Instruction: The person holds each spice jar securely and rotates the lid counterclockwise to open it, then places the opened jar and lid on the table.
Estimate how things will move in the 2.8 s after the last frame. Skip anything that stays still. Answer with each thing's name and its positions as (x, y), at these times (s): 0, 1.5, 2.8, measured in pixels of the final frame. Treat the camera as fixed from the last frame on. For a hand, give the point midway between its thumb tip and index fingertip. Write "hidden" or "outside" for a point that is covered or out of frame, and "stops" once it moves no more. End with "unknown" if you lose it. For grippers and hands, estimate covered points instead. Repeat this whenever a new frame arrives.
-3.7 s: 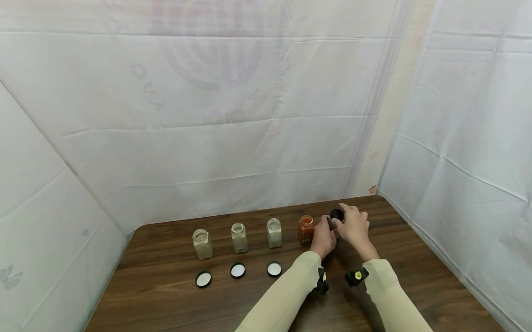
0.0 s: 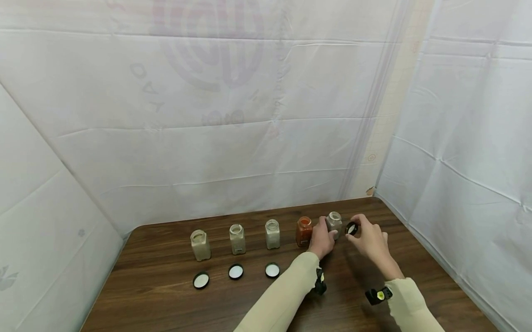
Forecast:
black jar lid with white lining: (352, 229) (347, 242) (337, 253)
right hand: (344, 228) (342, 242) (331, 255)

